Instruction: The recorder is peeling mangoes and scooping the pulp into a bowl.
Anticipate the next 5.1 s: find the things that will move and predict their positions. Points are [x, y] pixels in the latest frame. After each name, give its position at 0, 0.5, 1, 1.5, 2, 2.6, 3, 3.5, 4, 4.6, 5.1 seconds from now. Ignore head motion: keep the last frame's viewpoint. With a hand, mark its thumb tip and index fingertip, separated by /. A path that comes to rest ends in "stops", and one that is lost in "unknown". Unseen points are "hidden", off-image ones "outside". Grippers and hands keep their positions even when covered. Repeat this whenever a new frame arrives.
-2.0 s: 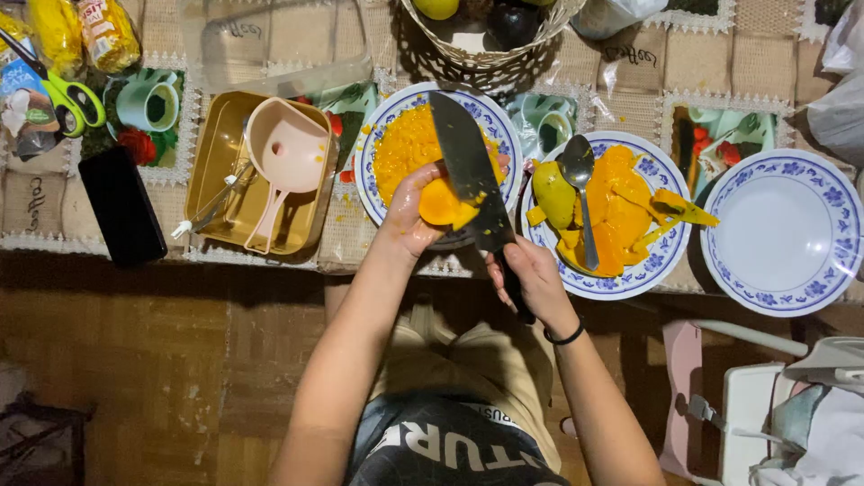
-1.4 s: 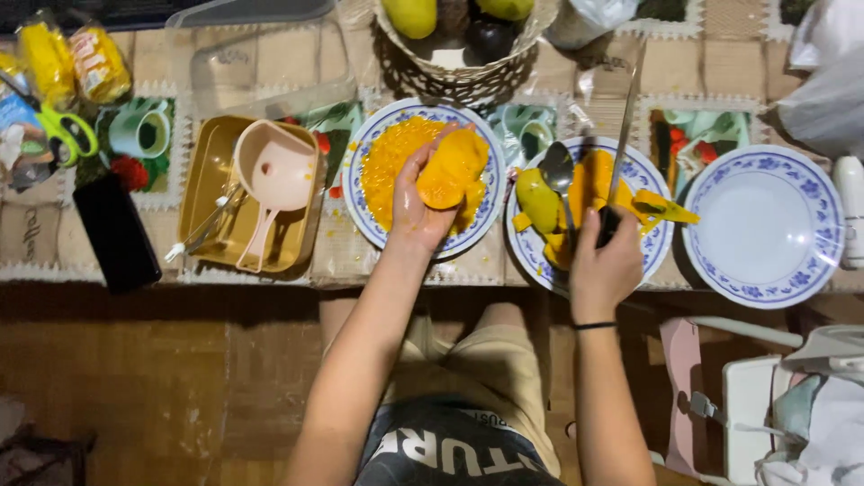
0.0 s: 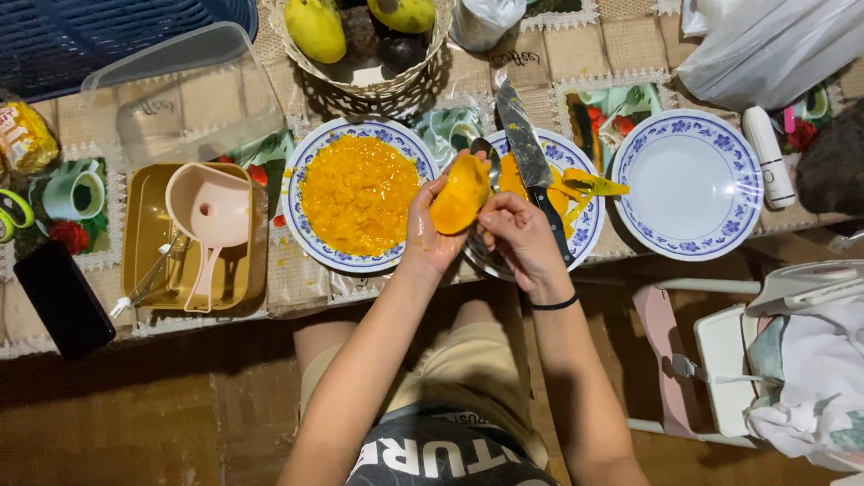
metal spoon: [490, 184] [490, 184] [490, 184] [484, 201] [477, 217] [350, 238] [344, 248] [332, 265] [340, 236] [333, 257] [336, 239]
orange-yellow mango piece: [460, 193] [412, 185] [350, 183] [348, 197] [392, 188] [334, 202] [319, 206] [318, 207] [325, 201] [324, 203] [330, 198]
left hand: [444, 179]/[467, 151] [388, 179]/[412, 156] [314, 173]/[366, 151] [314, 184]/[351, 161] [360, 175]/[398, 156] [301, 194]/[326, 167] [285, 197]/[313, 164] [282, 198]/[309, 168] [292, 191]/[320, 160] [288, 189]/[319, 162] [295, 184]/[326, 157]
right hand: [484, 217]/[487, 213] [548, 195]/[555, 182] [501, 207]/[518, 204] [509, 204]/[524, 199] [502, 226]/[513, 219] [399, 249]/[392, 232] [399, 263]/[384, 239] [393, 279]/[376, 257] [397, 255]/[380, 228] [396, 275]/[378, 251] [395, 255]/[376, 229]

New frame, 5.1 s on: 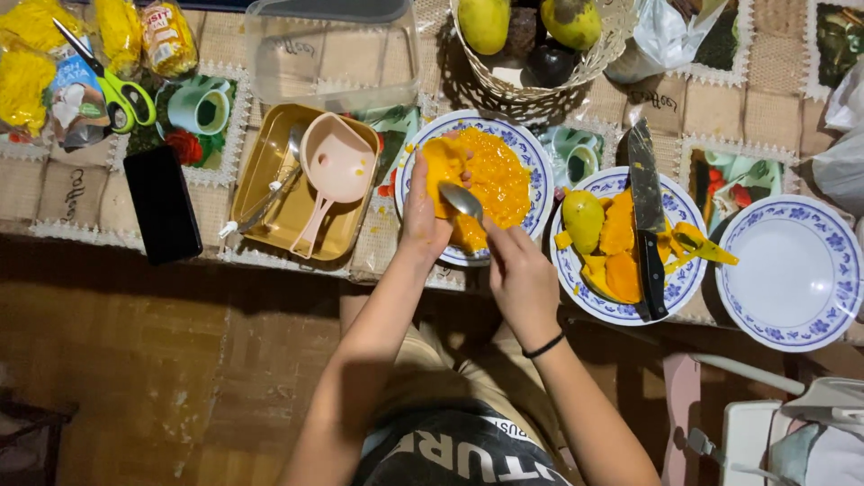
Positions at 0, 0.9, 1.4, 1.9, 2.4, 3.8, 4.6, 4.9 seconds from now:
metal spoon: [483, 221] [486, 226] [490, 239] [499, 215] [491, 231] [492, 234] [495, 243] [497, 243]
orange-yellow mango piece: [443, 177] [456, 180] [454, 186] [458, 185] [455, 185] [451, 187] [460, 191] [462, 188]
left hand: [418, 152]/[452, 136] [438, 155]/[468, 142] [437, 158]/[468, 144] [440, 153]/[471, 141] [440, 154]/[466, 143] [438, 155]/[462, 142] [453, 159]/[471, 142] [455, 158]/[472, 140]
right hand: [493, 252]/[485, 221] [498, 265]/[489, 229] [503, 276]/[490, 238] [509, 249]/[500, 217] [500, 267]/[492, 227] [502, 262]/[493, 237] [499, 248]/[503, 248] [504, 250]/[505, 247]

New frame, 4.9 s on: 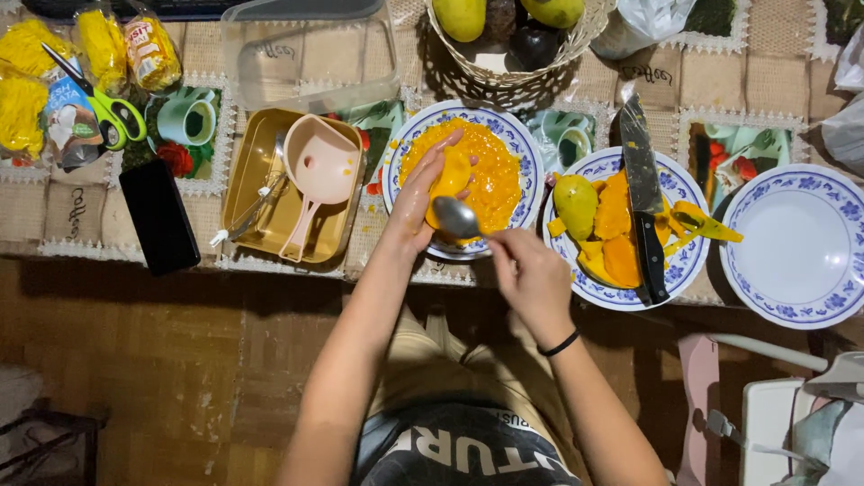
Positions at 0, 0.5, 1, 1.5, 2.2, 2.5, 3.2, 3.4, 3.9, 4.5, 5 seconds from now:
metal spoon: [486, 238] [486, 249] [505, 239] [483, 243] [472, 248] [479, 245] [469, 244] [477, 243] [482, 245] [482, 240] [474, 244]
orange-yellow mango piece: [450, 184] [442, 183] [439, 188] [443, 185] [433, 180] [432, 186] [432, 183] [437, 190] stops
left hand: [440, 153]/[457, 134] [427, 150]/[445, 127] [428, 154]/[444, 134] [430, 151]/[448, 131] [414, 152]/[432, 124] [416, 155]/[432, 128] [419, 153]/[437, 129] [425, 160]/[442, 140] stops
right hand: [493, 244]/[494, 241] [492, 255]/[493, 250] [509, 247]/[511, 243] [488, 250]/[490, 245] [478, 254]/[480, 249] [483, 251]/[485, 248] [472, 252]/[477, 249] [483, 253]/[488, 250] [491, 262]/[492, 250] [487, 248]/[491, 246] [478, 251]/[481, 250]

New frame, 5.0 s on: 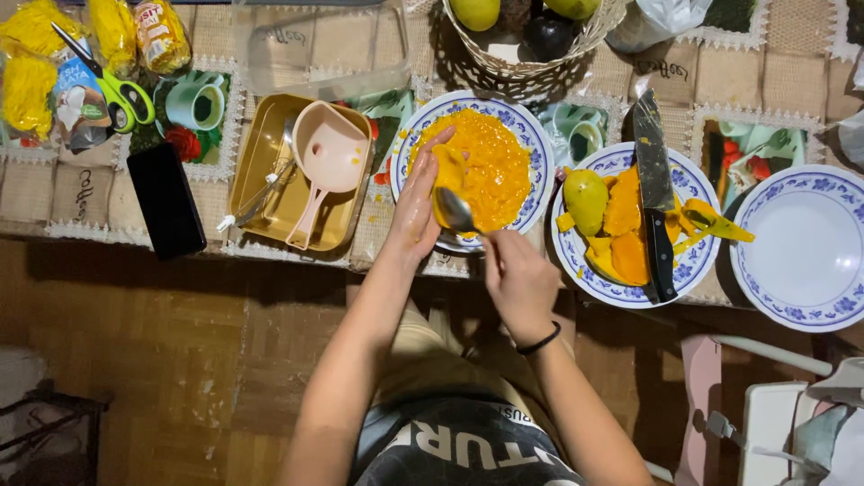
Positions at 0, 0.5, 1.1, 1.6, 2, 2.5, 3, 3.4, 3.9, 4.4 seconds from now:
metal spoon: [482, 235] [493, 234] [483, 223] [482, 234] [492, 230] [464, 238] [475, 231] [480, 232] stops
orange-yellow mango piece: [448, 184] [443, 184] [439, 187] [434, 185] [440, 184] [434, 186] [432, 185] [431, 180] stops
left hand: [431, 153]/[449, 131] [425, 152]/[442, 131] [417, 157]/[437, 132] [413, 156]/[432, 132] [423, 153]/[435, 132] [408, 152]/[448, 153] [416, 155]/[431, 143] [416, 149]/[430, 131] [416, 148]/[431, 129] [409, 147]/[423, 128]
right hand: [486, 242]/[489, 241] [499, 244]/[503, 238] [491, 240]/[495, 235] [488, 242]/[496, 243] [508, 242]/[508, 231] [481, 254]/[481, 241] [492, 248]/[490, 236] [499, 255]/[494, 237] [489, 236]/[490, 232] [494, 240]/[496, 238]

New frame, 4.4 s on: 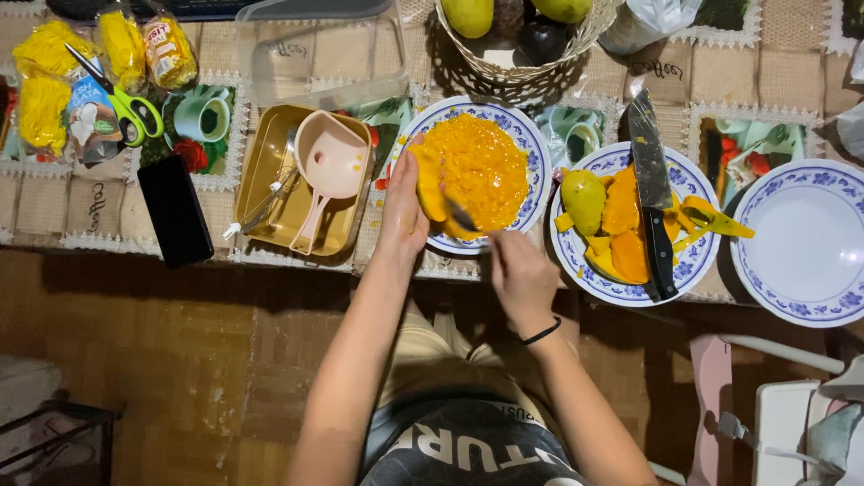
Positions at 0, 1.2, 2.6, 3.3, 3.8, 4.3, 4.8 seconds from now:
metal spoon: [482, 234] [478, 224] [552, 231] [660, 275] [567, 184] [495, 150] [483, 211]
orange-yellow mango piece: [429, 182] [438, 191] [419, 143] [628, 234] [624, 239] stops
left hand: [408, 154]/[422, 136] [426, 161]/[436, 137] [428, 145]/[422, 119] [603, 209]/[623, 175] [418, 208]/[412, 193] [409, 225]/[401, 207] [410, 224]/[400, 207]
right hand: [493, 243]/[495, 241] [488, 238]/[490, 234] [553, 239]/[554, 233] [655, 284]/[651, 267] [589, 197]/[583, 191] [508, 152]/[504, 150] [505, 225]/[502, 216]

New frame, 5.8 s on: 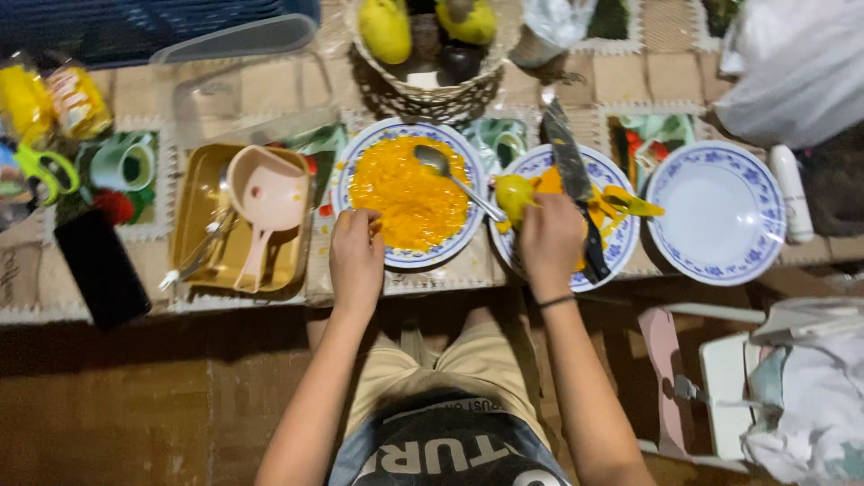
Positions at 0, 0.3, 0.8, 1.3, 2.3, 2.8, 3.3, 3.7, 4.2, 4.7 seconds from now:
large kitchen knife with black handle: [575, 188] [575, 188] [582, 191] [635, 199] [628, 211] [622, 206] [603, 204] stops
orange-yellow mango piece: [560, 231] [560, 231] [571, 236] [563, 208] [589, 218] stops
green-skinned mango half: [514, 197] [514, 197] [514, 197] [514, 197] [517, 205] [525, 187] [491, 194] [443, 215] [364, 236] [362, 225]
left hand: [376, 236]/[373, 217] [478, 223]/[479, 206] [565, 265]/[555, 210] [549, 231]/[547, 198] [508, 223]/[531, 187] [516, 214]/[529, 163] [463, 176]/[512, 176] [413, 197]/[454, 192] [333, 225]/[366, 204] [326, 214]/[361, 190]
right hand: [529, 208]/[536, 200] [601, 242]/[615, 231] [577, 249]/[611, 208] [630, 254]/[628, 234] [626, 259]/[619, 245] [618, 261]/[616, 247] [598, 250]/[615, 227] [583, 239]/[600, 219] [470, 207]/[477, 195] [493, 220]/[483, 199]

